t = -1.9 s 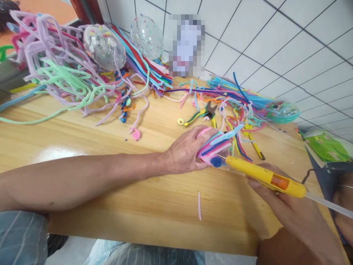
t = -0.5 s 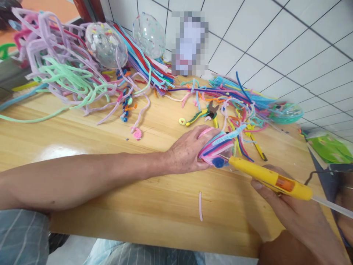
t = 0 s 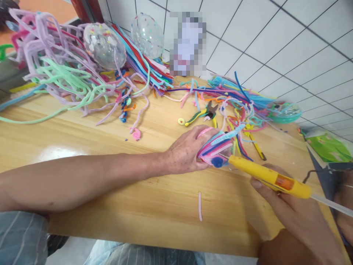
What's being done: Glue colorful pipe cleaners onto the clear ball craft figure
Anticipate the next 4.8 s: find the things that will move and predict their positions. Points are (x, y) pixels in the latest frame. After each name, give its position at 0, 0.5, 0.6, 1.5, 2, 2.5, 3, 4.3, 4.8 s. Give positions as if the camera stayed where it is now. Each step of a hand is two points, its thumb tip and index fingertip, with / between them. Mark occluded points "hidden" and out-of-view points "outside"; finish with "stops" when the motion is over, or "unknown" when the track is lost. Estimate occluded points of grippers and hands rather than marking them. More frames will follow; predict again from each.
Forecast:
yellow hot glue gun: (271, 179) (272, 179) (272, 180) (275, 179) (350, 163) (334, 165) (305, 168) stops
short dark blue pipe cleaner: (242, 149) (242, 149) (242, 149) (242, 149) (242, 149) (242, 149) (242, 149) (242, 161) (228, 154)
left hand: (201, 164)/(212, 132) (201, 164)/(212, 132) (201, 164)/(212, 133) (200, 164)/(212, 132) (197, 167)/(206, 132) (200, 164)/(206, 134) (202, 164)/(208, 133) stops
right hand: (243, 179)/(240, 176) (242, 178)/(241, 176) (242, 178)/(241, 175) (244, 178)/(243, 178) (296, 155)/(296, 159) unknown

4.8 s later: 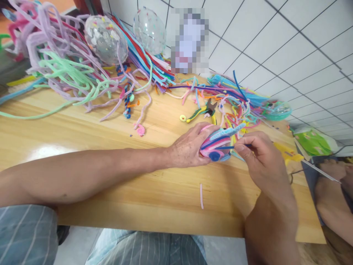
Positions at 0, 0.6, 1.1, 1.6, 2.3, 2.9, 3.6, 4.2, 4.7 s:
left hand: (202, 159)/(211, 129) (207, 171)/(212, 131) (207, 154)/(212, 133) (205, 153)/(211, 134) stops
right hand: (226, 144)/(225, 150) (223, 144)/(221, 150) (221, 145)/(220, 147) (218, 145)/(218, 147) (216, 145)/(216, 147) (221, 144)/(219, 144) (218, 146)/(218, 148) (216, 144)/(220, 147) (215, 144)/(219, 148)

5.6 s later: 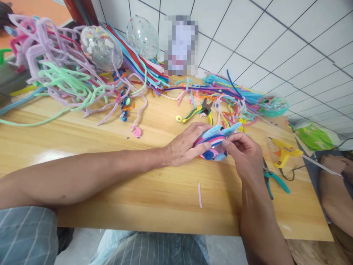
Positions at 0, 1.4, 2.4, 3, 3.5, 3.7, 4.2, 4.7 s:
pipe cleaner ball figure: (212, 143) (212, 146) (213, 147) (206, 152) stops
short dark blue pipe cleaner: (217, 143) (217, 145) (212, 150) (213, 149) (213, 152) stops
left hand: (200, 147)/(207, 133) (201, 150)/(201, 131) (205, 167)/(204, 132) (204, 164)/(211, 145) (205, 162)/(204, 144) (207, 161)/(199, 147) (199, 168)/(202, 142) (194, 168)/(203, 138)
right hand: (210, 142)/(215, 146) (210, 142)/(212, 147) (209, 143)/(206, 134) (198, 149)/(201, 139) (208, 148)/(210, 153) (206, 149)/(209, 152) stops

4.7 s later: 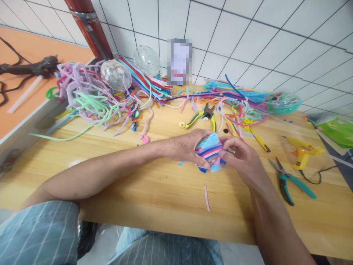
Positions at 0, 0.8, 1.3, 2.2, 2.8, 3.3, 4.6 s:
pipe cleaner ball figure: (209, 152) (209, 151) (208, 152) (209, 153) (208, 153) (209, 154) (210, 161)
short dark blue pipe cleaner: (216, 154) (216, 153) (217, 152) (216, 154) (216, 155) (216, 155) (222, 167)
left hand: (198, 171)/(206, 140) (210, 161)/(204, 149) (208, 160)/(203, 147) (207, 162)/(205, 144) (207, 158)/(204, 144) (206, 159)/(204, 144) (205, 168)/(204, 148)
right hand: (206, 152)/(214, 153) (206, 151)/(213, 152) (206, 151)/(213, 152) (207, 152)/(211, 157) (206, 152)/(211, 157) (207, 155)/(211, 157) (261, 166)/(262, 164)

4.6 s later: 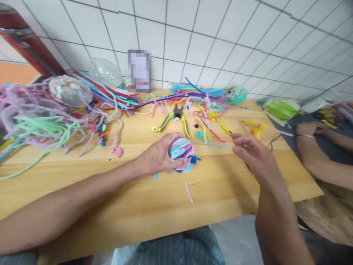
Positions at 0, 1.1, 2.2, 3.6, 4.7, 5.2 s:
teal-handled pliers: hidden hidden (201, 171) (199, 168) (235, 149) (234, 149)
left hand: (178, 161)/(176, 144) (180, 163)/(178, 141) (181, 173)/(173, 136) (183, 174)/(175, 138) (177, 159)/(171, 135) (177, 158)/(173, 135)

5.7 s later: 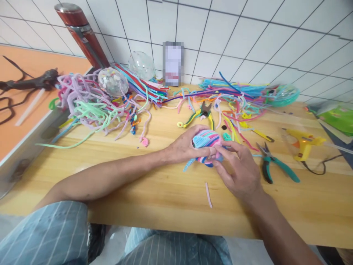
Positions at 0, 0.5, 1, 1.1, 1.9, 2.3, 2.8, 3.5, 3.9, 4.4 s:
pipe cleaner ball figure: (207, 147) (208, 150) (208, 153) (209, 153) (210, 154) (211, 154) (210, 153) (208, 146) (206, 144) (206, 144)
yellow hot glue gun: (305, 142) (305, 142) (305, 142) (305, 142) (305, 142) (305, 142) (312, 140) (288, 151) (268, 158) (261, 158)
left hand: (206, 153)/(201, 134) (203, 158)/(199, 134) (200, 163)/(200, 138) (200, 164)/(201, 138) (202, 166)/(204, 139) (202, 166)/(204, 139) (203, 166)/(204, 139) (202, 161)/(200, 132) stops
right hand: (204, 160)/(203, 147) (206, 164)/(207, 150) (256, 149)/(253, 146) (270, 150)/(268, 149) (264, 150)/(265, 154) (281, 155)/(298, 161) (281, 135)/(291, 144) (257, 164)/(257, 162) (243, 171)/(244, 173) (239, 169)/(236, 168)

